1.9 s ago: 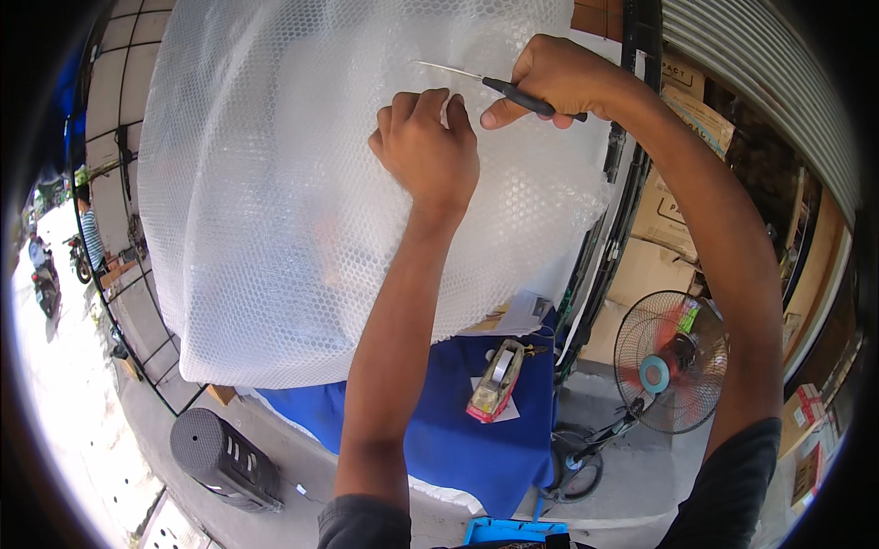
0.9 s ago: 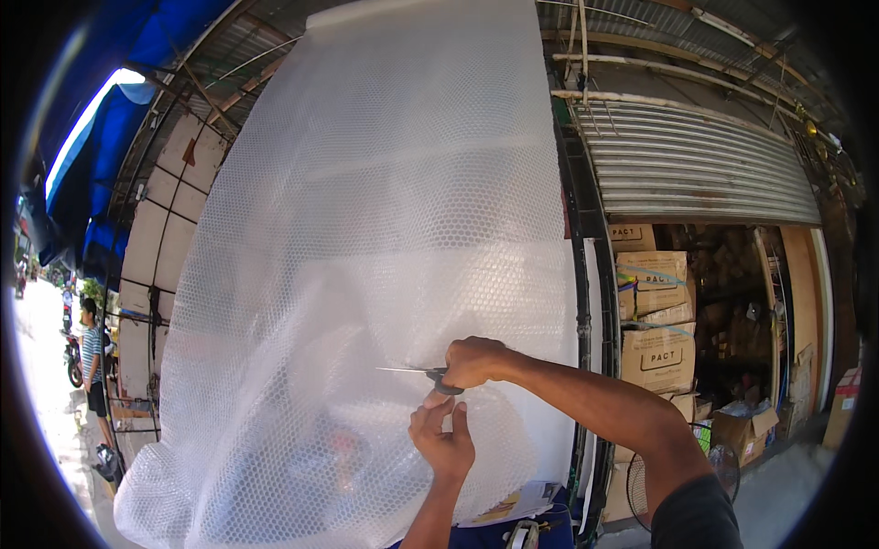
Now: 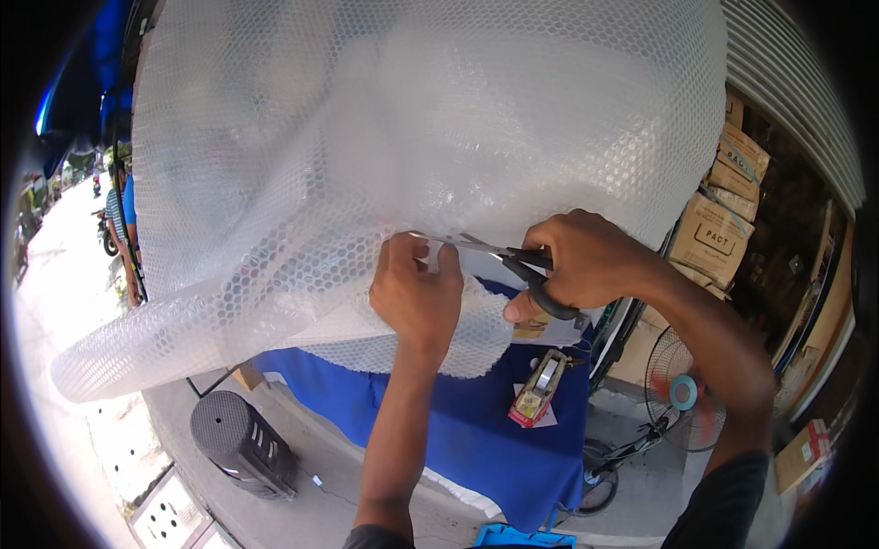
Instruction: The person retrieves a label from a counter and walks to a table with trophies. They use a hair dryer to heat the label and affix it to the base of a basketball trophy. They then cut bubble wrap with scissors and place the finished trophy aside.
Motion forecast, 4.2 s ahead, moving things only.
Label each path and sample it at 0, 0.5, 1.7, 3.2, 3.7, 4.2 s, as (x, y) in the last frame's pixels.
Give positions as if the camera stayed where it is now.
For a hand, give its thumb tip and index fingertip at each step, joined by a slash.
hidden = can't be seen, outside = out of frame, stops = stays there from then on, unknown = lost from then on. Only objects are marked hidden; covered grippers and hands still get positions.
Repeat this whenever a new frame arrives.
black-handled scissors: (500, 253) (452, 352) (344, 354) (293, 353) (276, 350) (245, 324)
large bubble wrap sheet: (412, 144) (381, 254) (335, 268) (392, 267) (427, 248) (462, 227)
strip of bubble wrap: (398, 343) (376, 419) (316, 426) (366, 461) (372, 469) (376, 472)
left hand: (442, 251)/(424, 249) (452, 360)/(439, 370) (392, 420)/(395, 417) (482, 478)/(492, 469) (511, 502)/(521, 493) (524, 534)/(524, 536)
right hand: (514, 321)/(549, 277) (465, 411)/(507, 380) (358, 409)/(383, 362) (302, 393)/(319, 351) (284, 389)/(304, 355) (248, 356)/(273, 321)

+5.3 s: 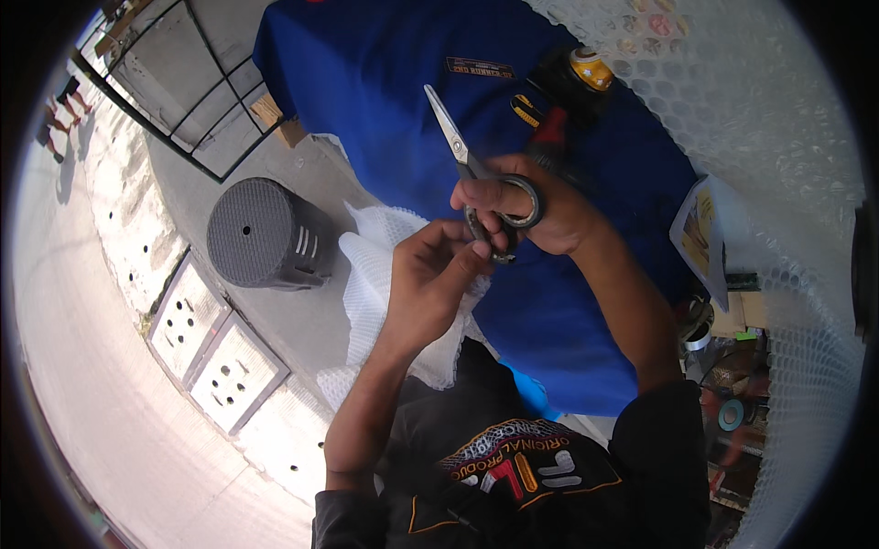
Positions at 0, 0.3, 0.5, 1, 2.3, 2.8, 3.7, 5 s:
black-handled scissors: (460, 151) (470, 102) (490, 77) (514, 40) (524, 35) (509, 28) (464, 19) (462, 24)
strip of bubble wrap: (378, 295) (402, 170) (421, 136) (448, 115) (452, 82) (449, 87) (413, 77) (419, 78)
black 2nd runner-up label: (479, 67) (479, 67) (479, 67) (479, 67) (479, 67) (479, 67) (479, 67) (506, 76)
left hand: (482, 247)/(484, 241) (472, 201)/(475, 197) (472, 179)/(474, 176) (468, 119)/(470, 124) (466, 90)/(473, 99) (472, 99)/(476, 101) (433, 58)/(433, 66) (489, 85)/(498, 73)
right hand: (460, 191)/(462, 210) (467, 166)/(457, 169) (482, 135)/(463, 148) (496, 79)/(472, 104) (493, 65)/(483, 88) (480, 65)/(477, 89) (550, 118)/(550, 108) (550, 122)/(564, 110)

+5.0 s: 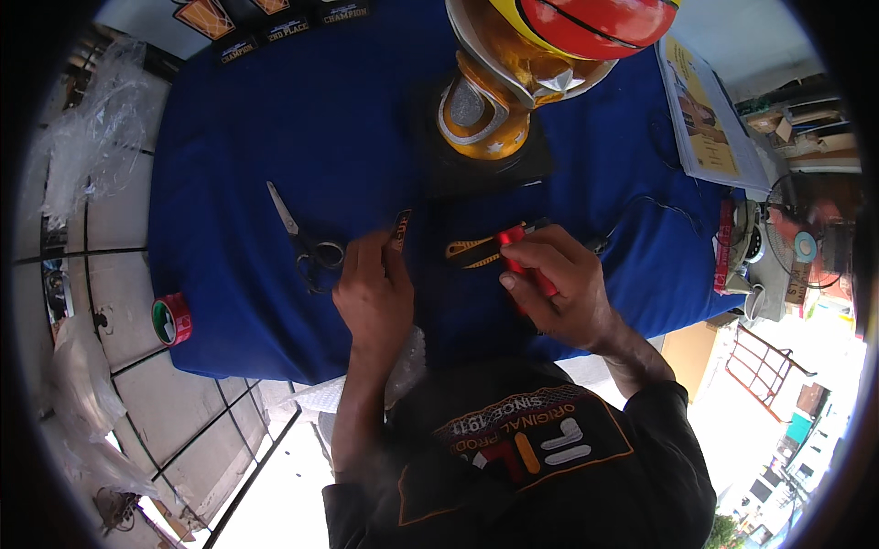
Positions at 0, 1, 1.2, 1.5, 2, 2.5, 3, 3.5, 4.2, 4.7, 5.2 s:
black 2nd runner-up label: (401, 228) (481, 347) (470, 333) (468, 331) (466, 318) (470, 314) (487, 321) (488, 328) (485, 330) (511, 239) (489, 210)
white label backing paper: hidden hidden hidden hidden hidden hidden hidden hidden hidden (316, 259) (438, 280)
left hand: (399, 252)/(389, 228) (468, 301)/(473, 287) (458, 292)/(461, 279) (455, 291)/(457, 275) (455, 278)/(455, 265) (462, 273)/(464, 259) (478, 279)/(482, 264) (481, 282)/(492, 265) (478, 283)/(487, 271) (303, 238)/(302, 236) (429, 223)/(419, 218)
right hand: (508, 280)/(509, 252) (504, 309)/(506, 281) (530, 209)/(548, 176) (508, 194)/(524, 176) (516, 201)/(521, 187) (583, 285)/(570, 261) (520, 306)/(514, 276) (505, 296)/(501, 269) (503, 298)/(496, 276) (589, 234)/(601, 229) (552, 195)/(558, 185)

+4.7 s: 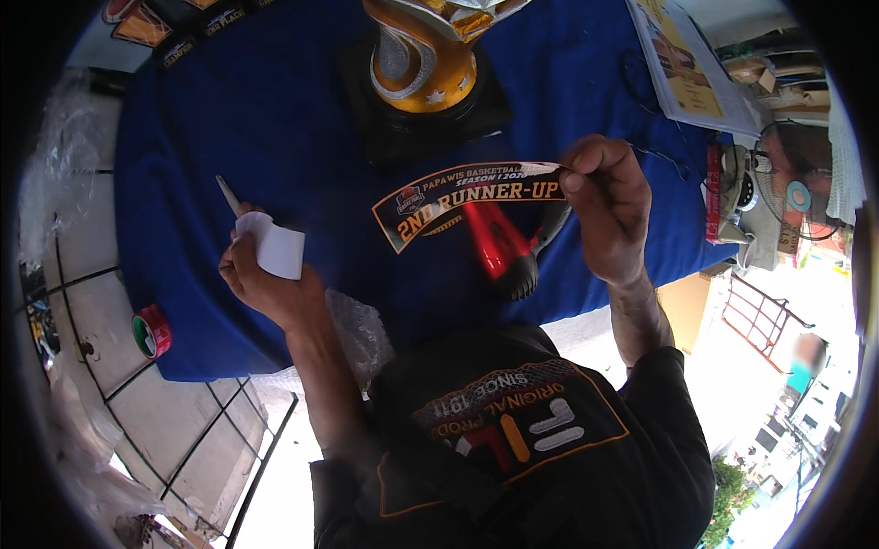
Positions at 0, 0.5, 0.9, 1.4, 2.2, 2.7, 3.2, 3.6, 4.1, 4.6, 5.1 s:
black 2nd runner-up label: (467, 196) (444, 169) (454, 160) (444, 158) (441, 158) (438, 156) (441, 151) (437, 150) (430, 148) stops
white label backing paper: (272, 246) (398, 250) stops
left hand: (256, 226)/(254, 225) (382, 190)/(371, 187) (394, 184)/(386, 182) (389, 177)/(382, 173) (384, 174)/(379, 172) (382, 173)/(376, 171) (382, 172)/(370, 170) (431, 153)/(366, 110) (401, 173)/(369, 118) (401, 176)/(372, 122) (420, 160)/(378, 122)
right hand: (557, 182)/(570, 175) (514, 145)/(520, 134) (510, 144)/(521, 115) (502, 135)/(514, 93) (499, 132)/(515, 97) (497, 133)/(513, 99) (496, 132)/(519, 106) (458, 149)/(478, 115) (483, 145)/(478, 116) (457, 151)/(487, 125) (448, 155)/(475, 133)

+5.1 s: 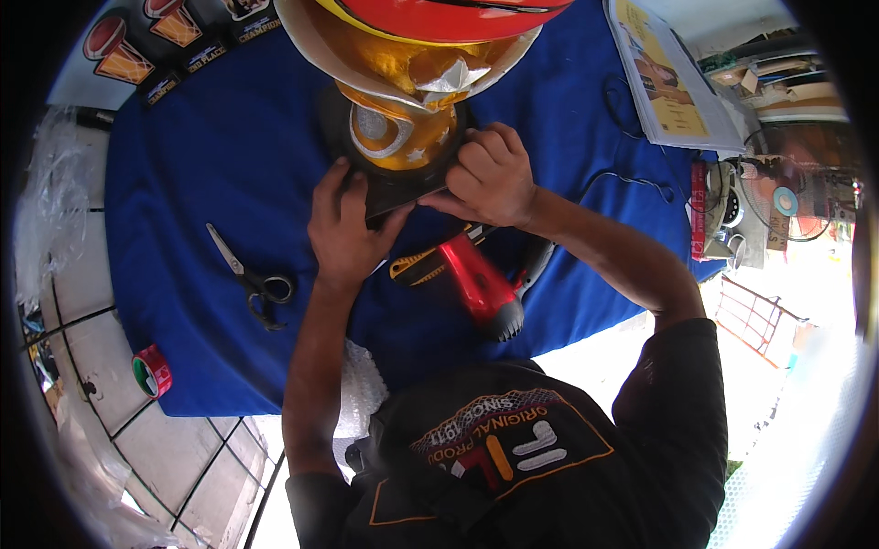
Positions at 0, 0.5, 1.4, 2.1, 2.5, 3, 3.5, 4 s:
black 2nd runner-up label: (415, 199) (415, 199) (415, 199) (415, 199) (415, 199) (406, 197) (473, 92) (560, 76)
white label backing paper: (380, 265) (380, 265) (380, 265) (380, 265) (380, 265) (330, 240) (242, 285) (456, 67)
gold basketball trophy: (409, 82) (407, 76) (405, 81) (429, 90) (440, 76) (441, 46) outside outside
left hand: (406, 204)/(363, 170) (401, 207)/(363, 172) (393, 221)/(358, 179) (407, 214)/(356, 176) (401, 215)/(361, 176) (333, 204)/(313, 174) (230, 255)/(199, 230) (433, 56)/(423, 46)
right hand: (433, 199)/(459, 178) (407, 206)/(454, 169) (477, 183)/(472, 161) (454, 197)/(486, 166) (456, 193)/(471, 159) (400, 133)/(412, 73) (488, 10)/outside outside

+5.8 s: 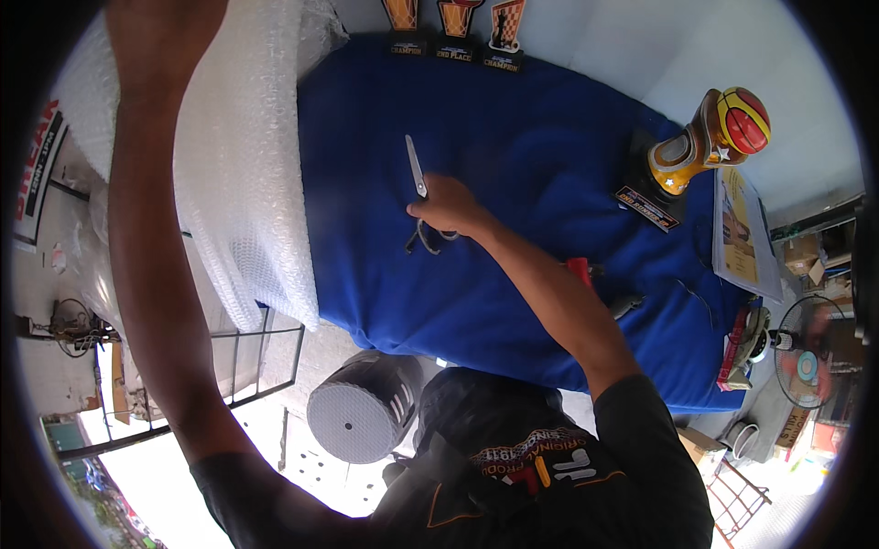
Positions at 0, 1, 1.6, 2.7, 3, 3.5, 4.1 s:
black-handled scissors: (420, 189) (624, 384) (657, 445) (377, 377) (494, 356) (729, 358) (751, 369)
strip of bubble wrap: (247, 165) (378, 202) stops
small black scissor handle fragment: hidden (434, 256) (434, 256) (556, 331) (591, 354) (736, 393) (752, 397)
right hand: (412, 205)/(423, 193) (615, 399)/(608, 403) (653, 454)/(640, 451) (425, 240)/(428, 235) (603, 350)/(596, 342) (731, 398)/(728, 390) (736, 407)/(748, 392)

